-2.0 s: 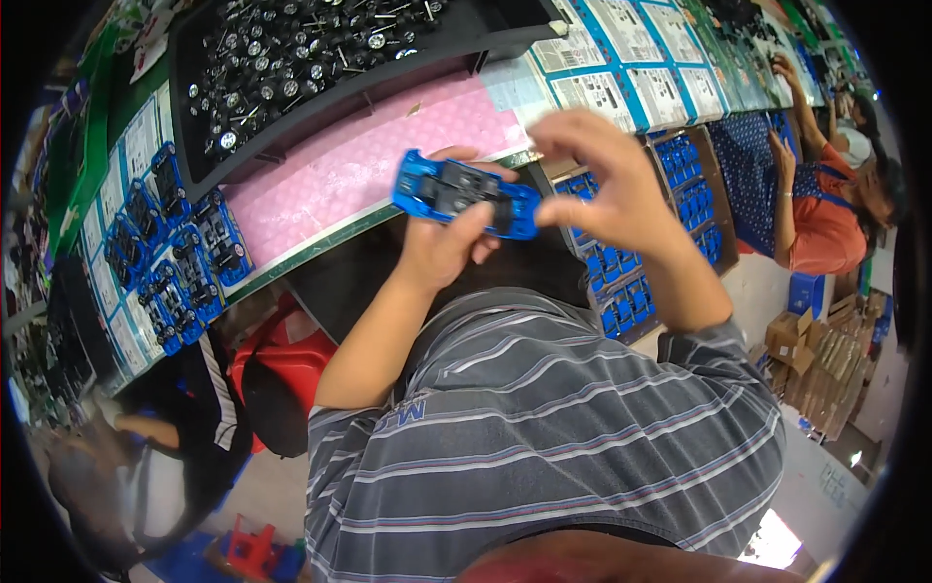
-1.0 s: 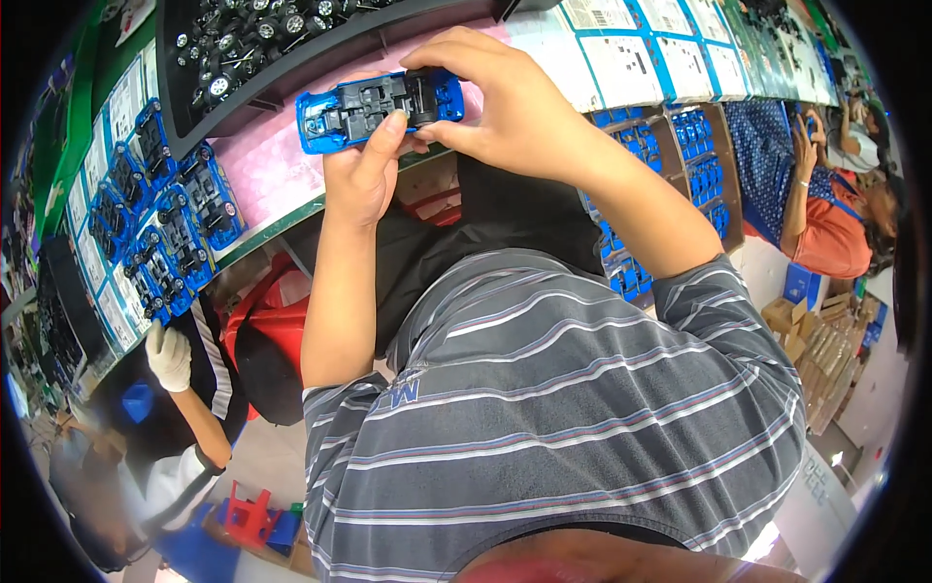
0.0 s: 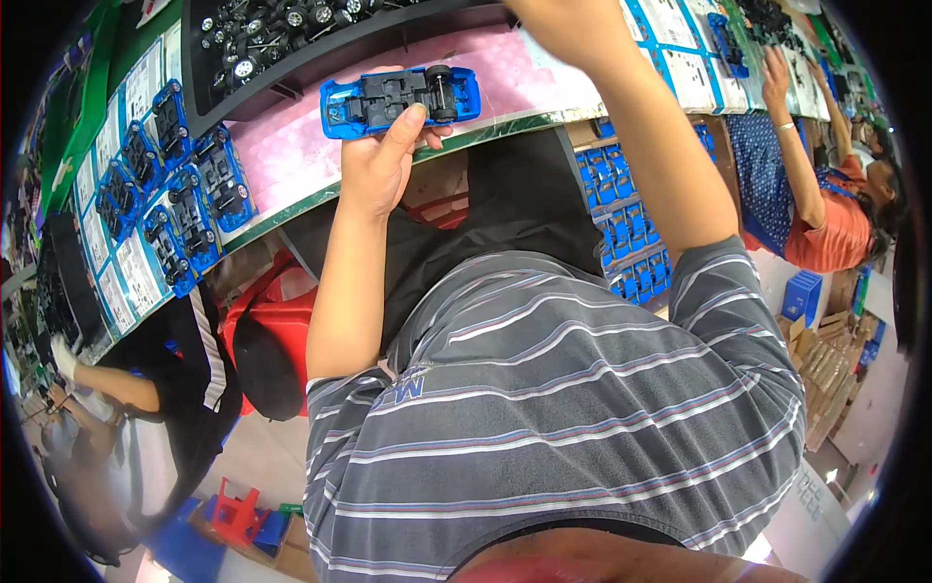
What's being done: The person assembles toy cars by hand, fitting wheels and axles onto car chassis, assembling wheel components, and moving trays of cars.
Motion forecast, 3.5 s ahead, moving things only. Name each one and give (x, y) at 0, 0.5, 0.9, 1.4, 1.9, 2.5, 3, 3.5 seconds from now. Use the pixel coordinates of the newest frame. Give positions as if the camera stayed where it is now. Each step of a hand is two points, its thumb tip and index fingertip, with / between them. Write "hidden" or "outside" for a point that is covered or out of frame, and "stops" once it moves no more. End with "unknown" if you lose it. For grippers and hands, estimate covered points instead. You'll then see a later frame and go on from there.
blue toy car chassis: (399, 102) (406, 134) (322, 233) (379, 149) (367, 104) stops
axle with two black wheels: (440, 95) (397, 172) (365, 241) hidden hidden (408, 119) stops
axle with two black wheels: hidden (372, 139) (278, 226) (354, 134) (422, 115) (435, 208) (411, 200) (415, 197)
left hand: (421, 113)/(414, 83) (444, 161)/(423, 120) (311, 247)/(307, 185) (390, 154)/(374, 123) (365, 121)/(303, 97) (424, 180)/(409, 155) (407, 179)/(399, 155) (407, 177)/(409, 163)
right hand: outside (395, 169)/(376, 108) (518, 58)/(523, 47) (359, 123)/(363, 99) (427, 94)/(423, 75) (437, 172)/(437, 163) (432, 186)/(432, 170) (435, 184)/(444, 169)

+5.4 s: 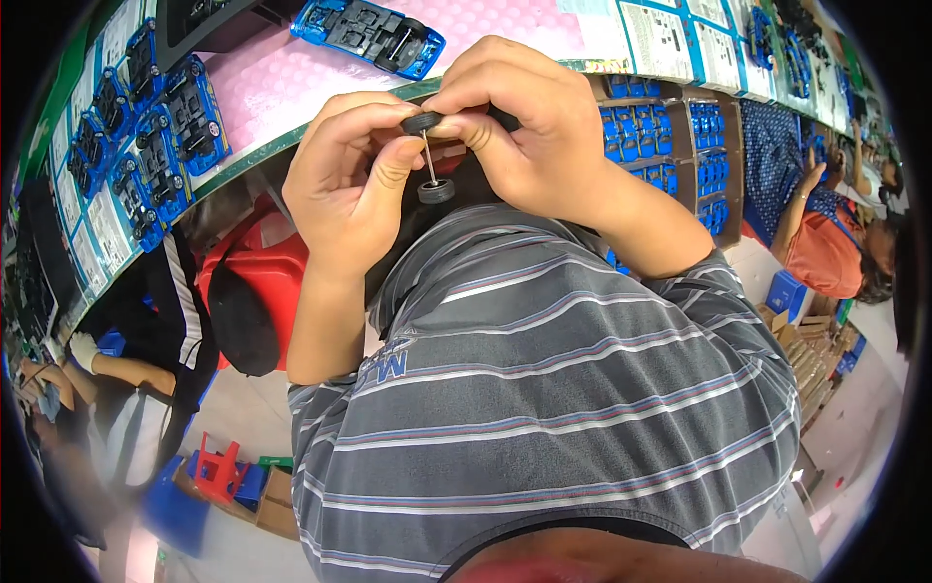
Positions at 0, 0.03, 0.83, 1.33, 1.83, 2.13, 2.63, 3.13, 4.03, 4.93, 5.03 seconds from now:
axle with two black wheels: (430, 157) (429, 157) (408, 143) (383, 72) (313, 26) (326, 133) (357, 139) (379, 153) (348, 134) (319, 24) (325, 20)
left hand: (418, 132)/(405, 110) (420, 133)/(407, 109) (394, 120)/(382, 105) (355, 104)/(342, 93) (328, 107)/(327, 85) (332, 129)/(317, 95) (355, 145)/(335, 136) (377, 148)/(362, 139) (358, 119)/(350, 113) (330, 104)/(333, 89) (335, 103)/(333, 84)
right hand: (445, 122)/(445, 110) (444, 123)/(445, 110) (419, 130)/(410, 93) (400, 119)/(373, 37) (322, 46)/outside (363, 162)/(299, 106) (374, 159)/(340, 123) (383, 156)/(364, 137) (372, 173)/(331, 107) (327, 55)/outside (357, 58)/outside

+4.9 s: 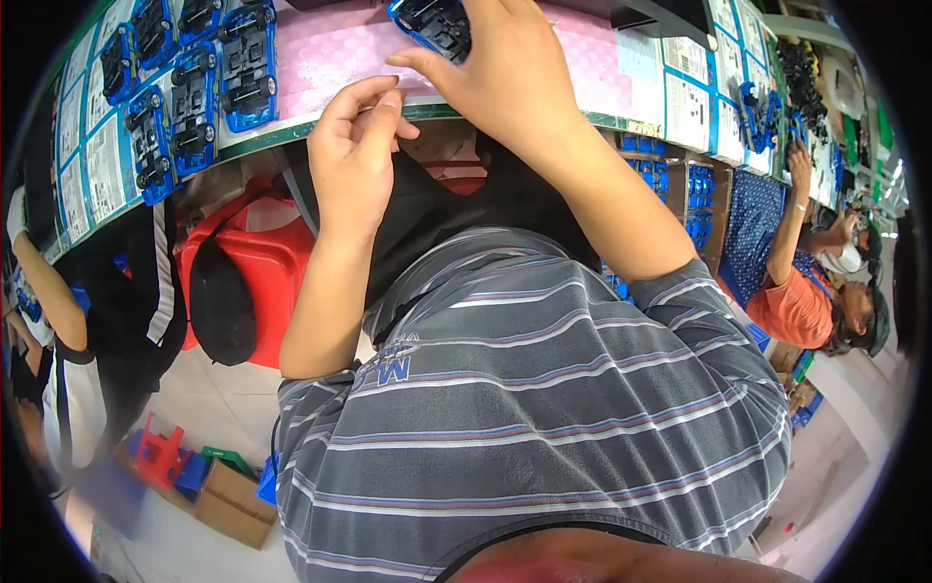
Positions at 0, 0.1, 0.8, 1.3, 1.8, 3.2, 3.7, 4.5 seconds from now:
blue toy car chassis: (443, 28) (454, 33) (341, 115) (81, 199) (125, 155) (125, 155) (125, 155) hidden
blue toy car chassis: hidden hidden hidden hidden hidden (564, 109) (575, 88) (519, 119)
axle with two black wheels: hidden hidden (387, 135) (106, 204) hidden hidden hidden hidden
axle with two black wheels: (424, 15) (431, 13) (288, 99) (72, 185) hidden hidden hidden hidden
axle with two black wheels: hidden hidden hidden hidden hidden hidden (562, 97) (498, 120)
left hand: (399, 97)/(401, 83) (406, 97)/(404, 78) (328, 122)/(332, 99) (79, 197)/(86, 186) (123, 167)/(129, 164) (529, 116)/(505, 73) (506, 81)/(520, 70) (448, 116)/(461, 89)
right hand: (421, 48)/outside (448, 60)/outside (444, 182)/(461, 61) (533, 38)/(548, 23) (549, 45)/(558, 31) outside (557, 136)/(584, 106) outside

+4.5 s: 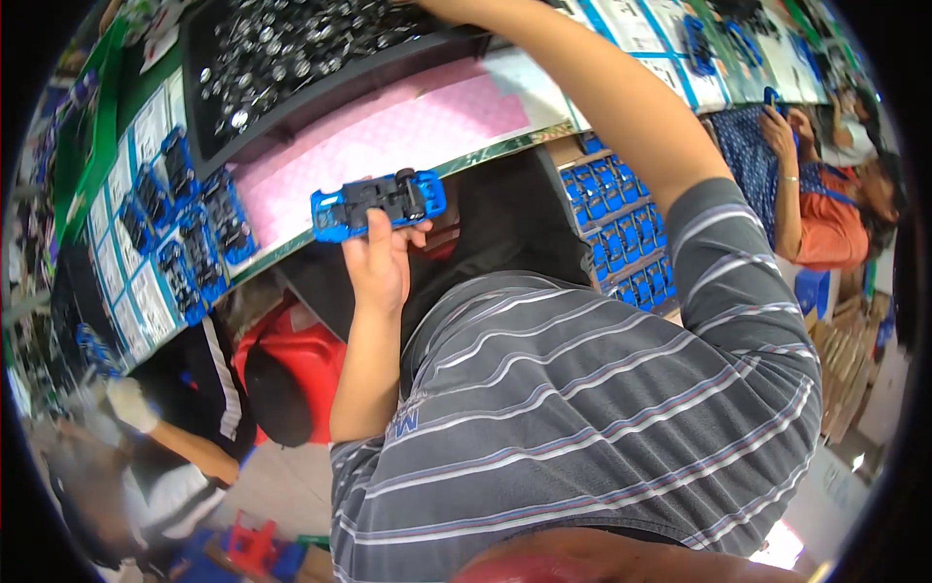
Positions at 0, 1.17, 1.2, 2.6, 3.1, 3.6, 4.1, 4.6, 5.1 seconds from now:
blue toy car chassis: (377, 204) (376, 227) (365, 233) (165, 301) stops
blue toy car chassis: hidden hidden hidden (382, 180) (382, 188) (401, 179) (373, 177) (368, 173) (377, 174)
axle with two black wheels: (411, 195) (426, 224) (415, 229) hidden hidden hidden hidden hidden hidden
left hand: (364, 212)/(377, 182) (390, 230)/(375, 191) (367, 237)/(356, 200) (380, 182)/(370, 148) (379, 188)/(376, 166) (392, 177)/(403, 164) (366, 174)/(380, 158) (368, 170)/(378, 155) (366, 178)/(378, 159)
right hand: outside (457, 119)/(465, 105) (488, 98)/(495, 86) (425, 51)/(414, 12) (436, 14)/(436, 5) (434, 25)/(432, 17) (446, 36)/(444, 22) (425, 184)/(416, 156) (460, 3)/outside

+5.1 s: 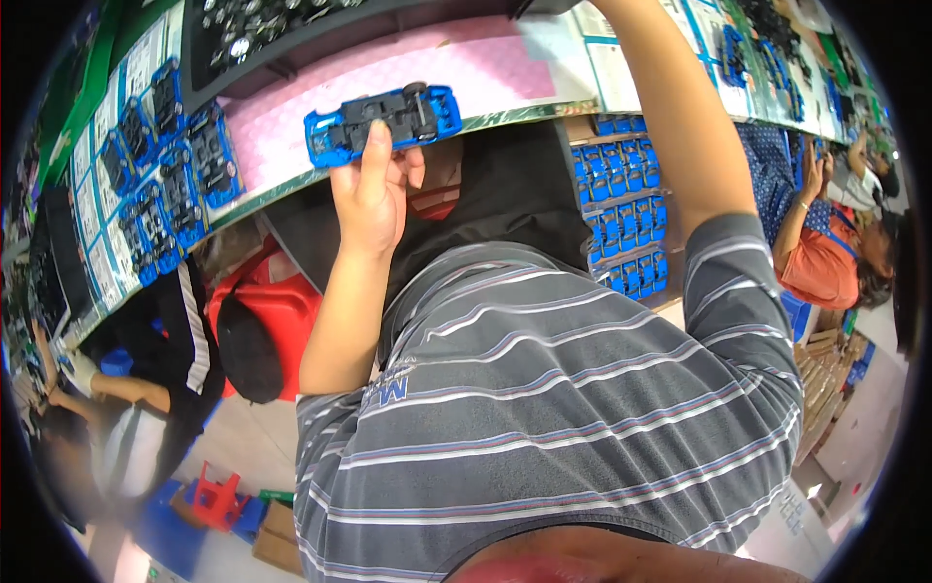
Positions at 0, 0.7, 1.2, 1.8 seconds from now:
blue toy car chassis: (383, 124) (397, 120) (386, 140) (395, 152)
axle with two black wheels: hidden (362, 122) (342, 146) (360, 158)
left hand: (371, 127)/(386, 109) (428, 144)/(423, 126) (398, 145)/(393, 122) (418, 178)/(417, 158)
right hand: outside (364, 155)/(354, 82) (435, 171)/(411, 100) (384, 196)/(346, 124)

